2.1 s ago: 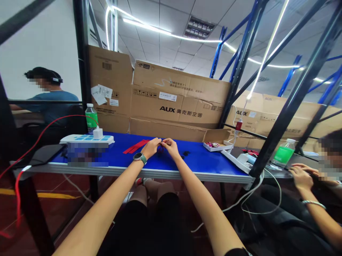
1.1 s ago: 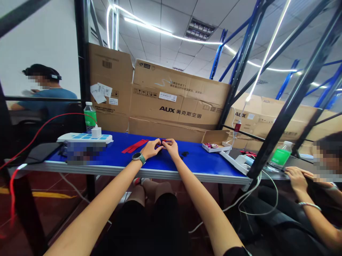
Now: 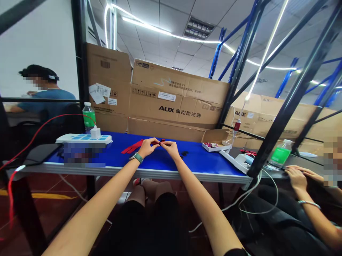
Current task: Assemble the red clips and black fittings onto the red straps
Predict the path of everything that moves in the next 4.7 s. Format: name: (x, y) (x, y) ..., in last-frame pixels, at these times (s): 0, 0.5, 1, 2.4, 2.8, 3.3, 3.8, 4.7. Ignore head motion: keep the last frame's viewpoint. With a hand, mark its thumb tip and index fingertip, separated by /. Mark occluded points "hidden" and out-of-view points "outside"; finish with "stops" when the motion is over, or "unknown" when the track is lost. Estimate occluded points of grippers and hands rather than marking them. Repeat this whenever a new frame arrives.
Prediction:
red strap with black fittings: (160, 143) (160, 144) (159, 146) hidden (174, 142) (169, 145) stops
red strap: (134, 149) (134, 149) (134, 149) (134, 149) (134, 149) (135, 148) (135, 148) (142, 151)
left hand: (160, 145)/(160, 144) (161, 145)/(161, 144) (159, 146)/(160, 146) (152, 147)/(150, 143) (152, 147)/(148, 145) (152, 148)/(149, 146) (152, 148)/(149, 146) (152, 150)/(155, 151)

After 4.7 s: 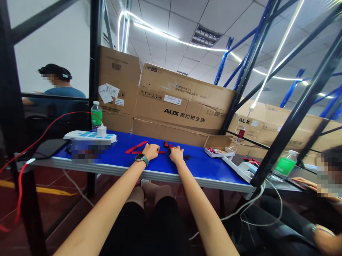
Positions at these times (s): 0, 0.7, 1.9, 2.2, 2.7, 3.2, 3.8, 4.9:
red strap: (147, 152) (163, 153) (160, 151) (164, 152) (165, 147) (162, 147) (164, 149) (160, 155)
left hand: (155, 151)/(158, 153) (162, 154)/(168, 153) (153, 146)/(152, 144) (155, 147)/(155, 146) (156, 147)/(157, 147) (158, 147)/(157, 149) (161, 148)/(162, 149) (160, 147)/(162, 148)
right hand: (173, 153)/(170, 151) (177, 153)/(176, 151) (164, 153)/(161, 152) (162, 152)/(161, 152) (164, 149)/(164, 149) (163, 149)/(163, 149) stops

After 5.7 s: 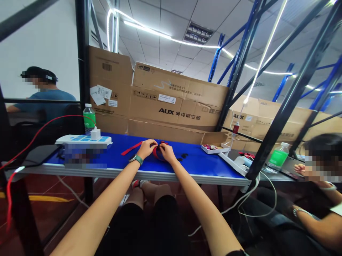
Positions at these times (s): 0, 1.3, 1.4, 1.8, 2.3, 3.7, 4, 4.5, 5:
red strap: (157, 154) (156, 154) (156, 154) (157, 154) (160, 157) (151, 154) (146, 153) stops
left hand: (156, 145)/(157, 146) (157, 147)/(159, 146) (157, 146)/(159, 146) (156, 145)/(157, 145) (151, 143)/(155, 143) (160, 156)/(166, 154) (163, 155)/(163, 156) stops
right hand: (160, 147)/(158, 148) (160, 147)/(159, 148) (160, 147)/(160, 147) (160, 144)/(161, 142) (159, 146)/(160, 143) (188, 156)/(180, 154) (183, 154)/(178, 153) (185, 152)/(183, 149) (190, 158)/(186, 154)

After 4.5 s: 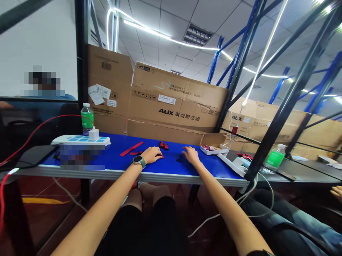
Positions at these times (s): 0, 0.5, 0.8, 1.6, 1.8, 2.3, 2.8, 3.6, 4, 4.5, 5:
red strap: (147, 155) (148, 154) (147, 154) (157, 147) (157, 147) (157, 147) (157, 148) (159, 150) (159, 152) (158, 147) (157, 147)
black plastic fitting: hidden (189, 157) (187, 154) (163, 142) (162, 143) (161, 145) (159, 147) hidden hidden hidden hidden
left hand: (163, 156)/(162, 157) (161, 155)/(162, 156) (161, 154)/(161, 154) (157, 148)/(158, 148) (156, 146)/(157, 148) (155, 146)/(156, 147) (155, 147)/(156, 149) (157, 149)/(158, 147) (153, 152)/(154, 150) (156, 146)/(157, 147) (155, 145)/(156, 145)
right hand: (184, 152)/(183, 150) (190, 159)/(185, 155) (187, 154)/(185, 154) (163, 143)/(166, 141) (162, 145)/(164, 143) (159, 148)/(160, 147) (159, 147)/(159, 147) (162, 149)/(162, 148) (170, 148)/(170, 148) (162, 146)/(160, 145) (160, 146)/(158, 146)

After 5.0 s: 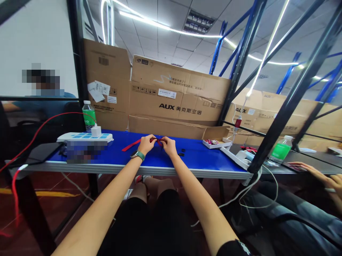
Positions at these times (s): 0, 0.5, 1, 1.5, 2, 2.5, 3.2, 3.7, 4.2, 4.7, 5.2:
right hand: (161, 141)/(160, 141) (161, 142)/(159, 143) (161, 142)/(160, 143) (161, 142)/(160, 144) (161, 142)/(159, 141) (164, 137)/(166, 136) (166, 136)/(164, 137) (162, 139)/(162, 139) (162, 139)/(160, 140) (161, 140)/(160, 141) (162, 139)/(165, 139)

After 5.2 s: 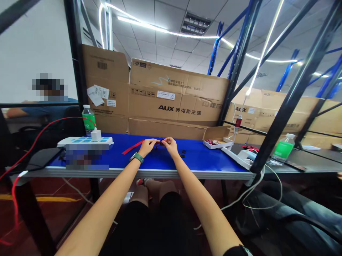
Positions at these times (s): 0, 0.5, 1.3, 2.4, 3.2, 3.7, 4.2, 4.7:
red strap: (160, 142) (158, 143) (159, 143) hidden (174, 145) stops
red strap: (133, 147) (133, 147) (133, 147) (157, 150) (162, 153) (164, 153) (164, 153) (161, 142)
black plastic fitting: (184, 151) (184, 151) (184, 151) hidden (183, 143) (181, 143) (157, 140) (151, 139)
left hand: (158, 141)/(160, 142) (157, 143)/(159, 144) (155, 143)/(156, 143) (158, 151)/(160, 151) (155, 150)/(160, 150) (160, 148)/(164, 144) (155, 142)/(155, 140) (153, 139)/(153, 141)

